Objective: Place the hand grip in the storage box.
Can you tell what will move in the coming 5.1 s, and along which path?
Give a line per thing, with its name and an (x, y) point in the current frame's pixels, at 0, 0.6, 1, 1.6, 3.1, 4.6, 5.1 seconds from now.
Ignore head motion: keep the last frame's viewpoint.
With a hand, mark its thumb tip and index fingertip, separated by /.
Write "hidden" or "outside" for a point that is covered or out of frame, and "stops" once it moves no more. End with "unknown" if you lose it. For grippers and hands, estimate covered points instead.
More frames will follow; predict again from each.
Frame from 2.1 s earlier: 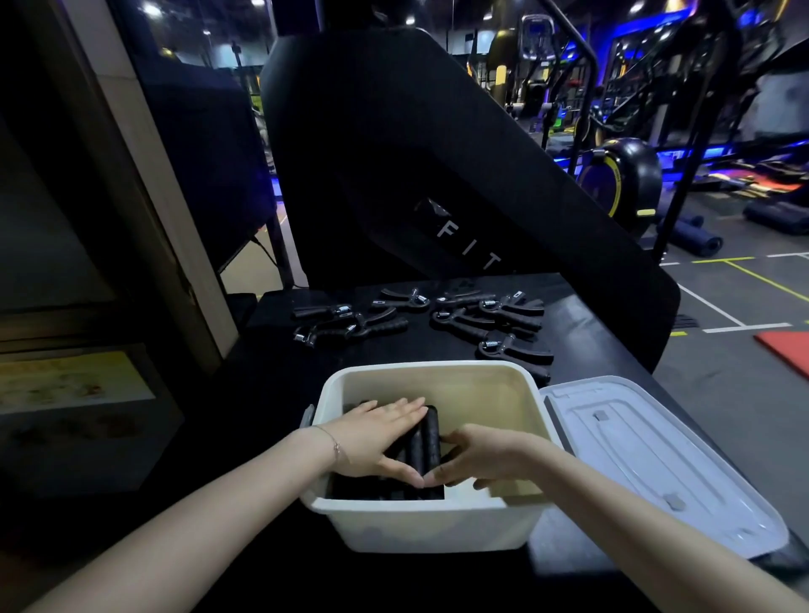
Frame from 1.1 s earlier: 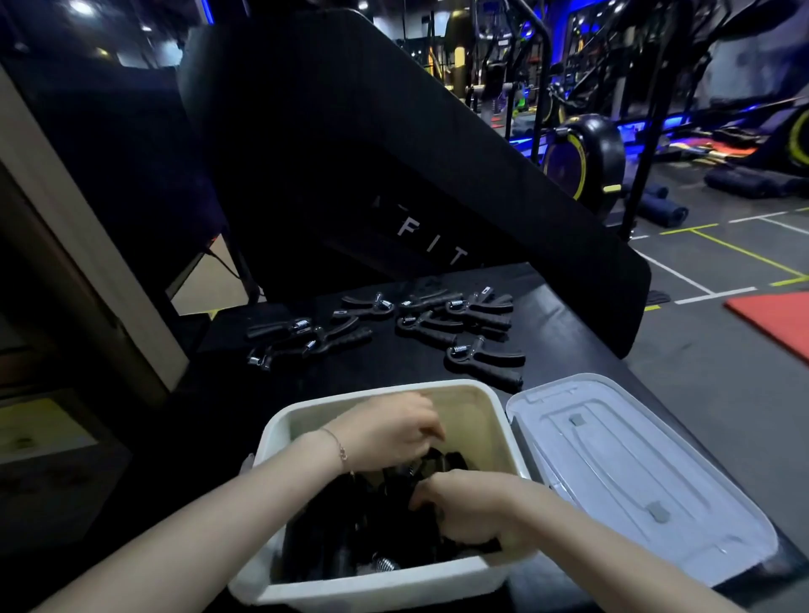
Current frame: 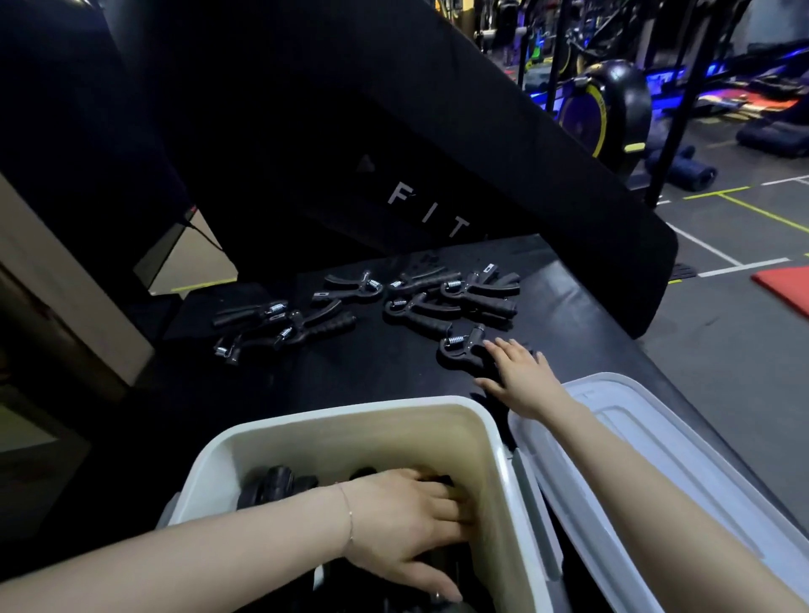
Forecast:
black hand grip: (474, 354) (475, 353) (478, 296) (375, 435) (370, 563) (377, 578) (377, 578)
black hand grip: (442, 556) (434, 547) (368, 578) outside outside stops
left hand: (454, 581)/(473, 522) (444, 585)/(450, 540) (405, 591)/(381, 557) outside/(382, 550) (302, 586)/(348, 544) (384, 575)/(397, 549) (389, 581)/(395, 551)
right hand: (476, 374)/(486, 334) (481, 372)/(489, 334) (488, 331)/(504, 284) (380, 448)/(397, 389) (373, 608)/(374, 548) (444, 380)/(417, 385) (462, 328)/(474, 290)

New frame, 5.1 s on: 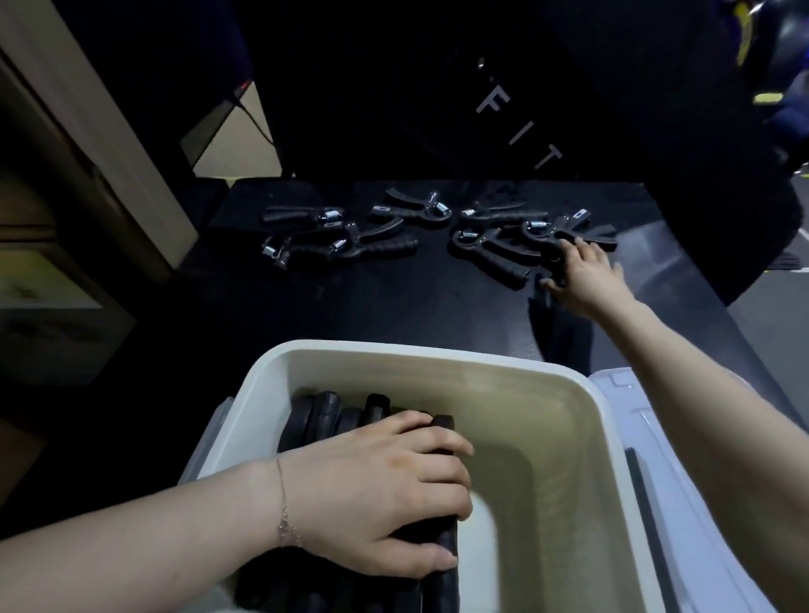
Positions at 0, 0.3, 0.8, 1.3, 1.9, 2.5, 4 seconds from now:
black hand grip: (569, 234) (564, 234) (573, 240) (580, 192) (532, 459) (530, 346) (471, 456)
left hand: (455, 545)/(457, 510) (454, 548)/(456, 513) (457, 551)/(458, 512) (455, 564)/(466, 538) (440, 550)/(462, 499) (439, 545)/(469, 500) (384, 490)/(463, 413)
right hand: (543, 278)/(566, 237) (565, 261)/(572, 241) (561, 267)/(573, 263) (589, 280)/(608, 221) (519, 489)/(503, 440) (560, 449)/(533, 402) (499, 480)/(494, 436)

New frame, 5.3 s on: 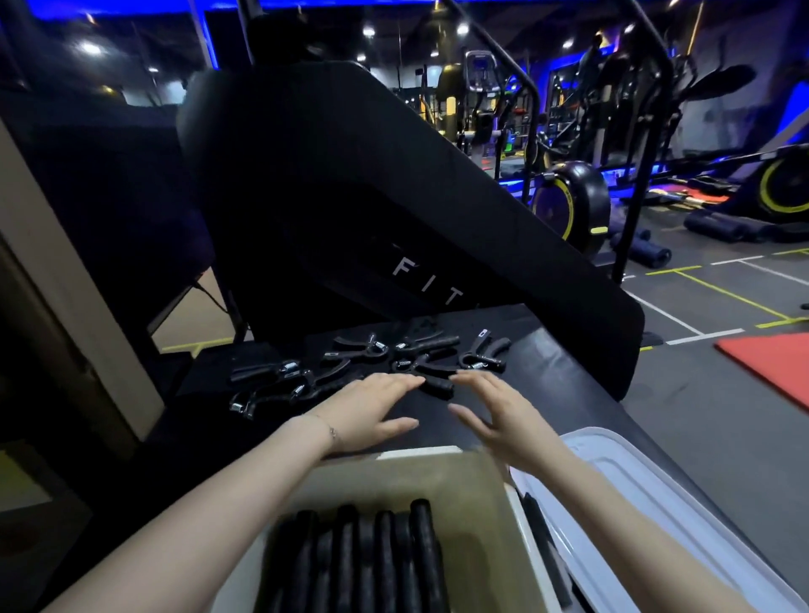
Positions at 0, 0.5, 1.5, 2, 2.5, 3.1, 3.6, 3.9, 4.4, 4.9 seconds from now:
black hand grip: (423, 373) (423, 373) (413, 402) (427, 367) (426, 438) (442, 487) (450, 549) (450, 557) (452, 565) (452, 565)
left hand: (417, 417)/(424, 372) (413, 365)/(410, 334) (392, 411)/(405, 379) (410, 337)/(407, 326) (411, 339)/(418, 360) (458, 453)/(449, 392) (456, 524)/(449, 468) (453, 525)/(448, 486) (463, 543)/(468, 498) (452, 429)/(455, 410)
right hand: (448, 404)/(447, 377) (424, 392)/(436, 357) (425, 409)/(424, 392) (467, 321)/(438, 339) (447, 460)/(425, 458) (423, 519)/(451, 531) (453, 594)/(443, 590) (454, 597)/(449, 587) (489, 495)/(463, 496) (493, 428)/(477, 422)

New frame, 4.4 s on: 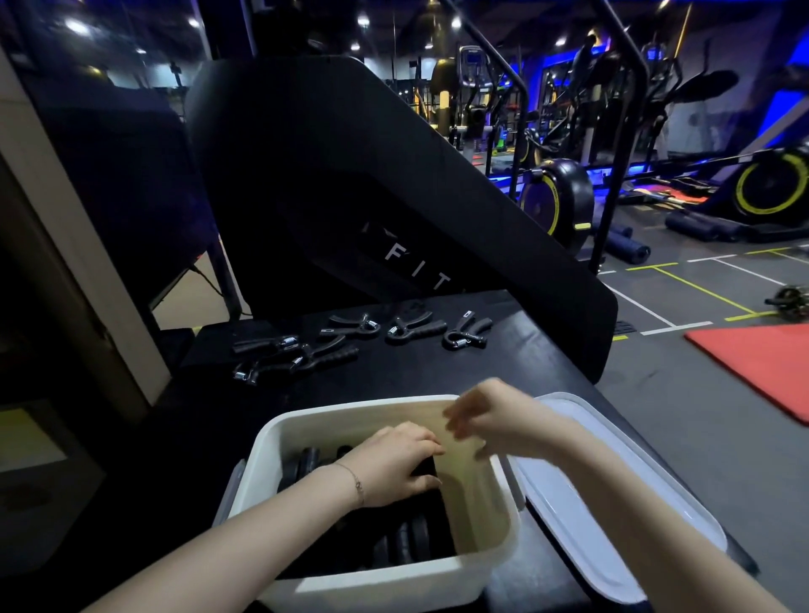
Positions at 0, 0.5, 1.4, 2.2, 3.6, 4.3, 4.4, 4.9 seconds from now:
black hand grip: (415, 327) (415, 327) (413, 325) (425, 348) (438, 386) (457, 467) (460, 472) (447, 488)
left hand: (442, 471)/(448, 439) (436, 379)/(439, 367) (407, 348)/(403, 330) (414, 339)/(425, 332) (439, 453)/(431, 446) (377, 450)/(404, 447) (373, 454)/(416, 439) (433, 465)/(427, 437)
right hand: (463, 424)/(443, 428) (470, 382)/(457, 378) (434, 387)/(426, 368) (440, 372)/(452, 327) (418, 368)/(441, 388) (446, 446)/(451, 415) (453, 453)/(445, 407) (449, 478)/(445, 469)

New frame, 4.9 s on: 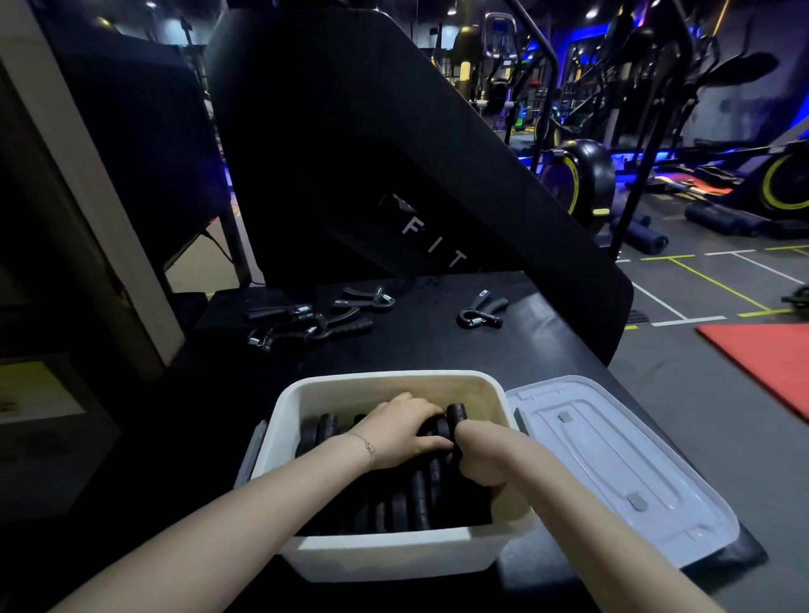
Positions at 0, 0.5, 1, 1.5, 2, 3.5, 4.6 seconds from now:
black hand grip: (464, 461) (464, 469) (460, 484) (467, 471) stops
black hand grip: (482, 312) (482, 312) (482, 312) (482, 312) (482, 312) (459, 318) (445, 298)
left hand: (451, 438)/(444, 411) (454, 442)/(464, 406) (449, 442)/(475, 425) (372, 405)/(406, 389) (428, 392)/(441, 372) (432, 373)/(444, 370) (445, 314)/(497, 320)
right hand: (468, 451)/(463, 443) (459, 455)/(464, 439) (457, 461)/(463, 443) (502, 427)/(483, 416) (473, 358)/(465, 356) (468, 326)/(469, 326) (468, 267)/(455, 274)

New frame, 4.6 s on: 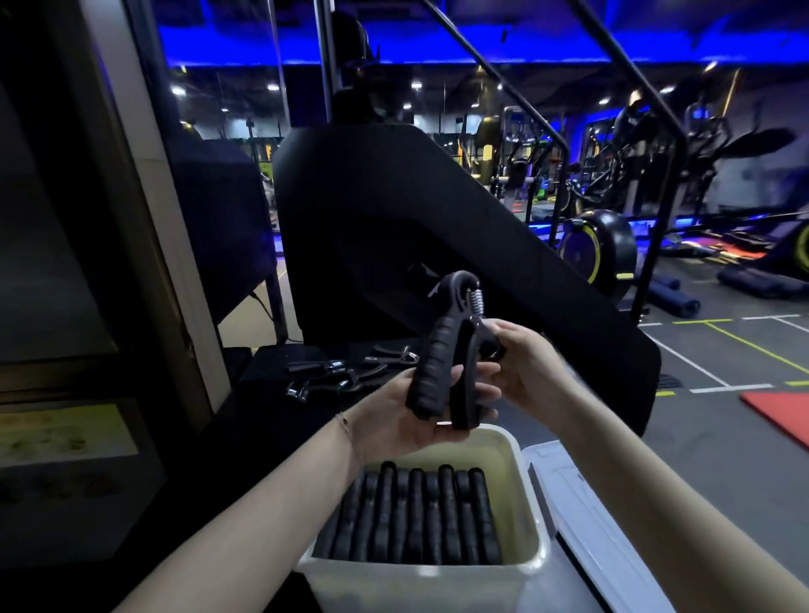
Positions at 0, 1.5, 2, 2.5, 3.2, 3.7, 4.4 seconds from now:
black hand grip: (455, 350) (518, 496) (512, 514) (504, 520) (511, 536) stops
left hand: (458, 364)/(499, 370) (438, 466)/(445, 456) (430, 479)/(438, 479) (457, 496)/(494, 475) (427, 510)/(434, 445) (406, 564)/(394, 465) (410, 559)/(394, 460)
right hand: (477, 328)/(466, 333) (502, 440)/(498, 440) (493, 473)/(488, 466) (501, 517)/(496, 506) (464, 520)/(450, 463) (431, 566)/(414, 466) (422, 529)/(405, 453)

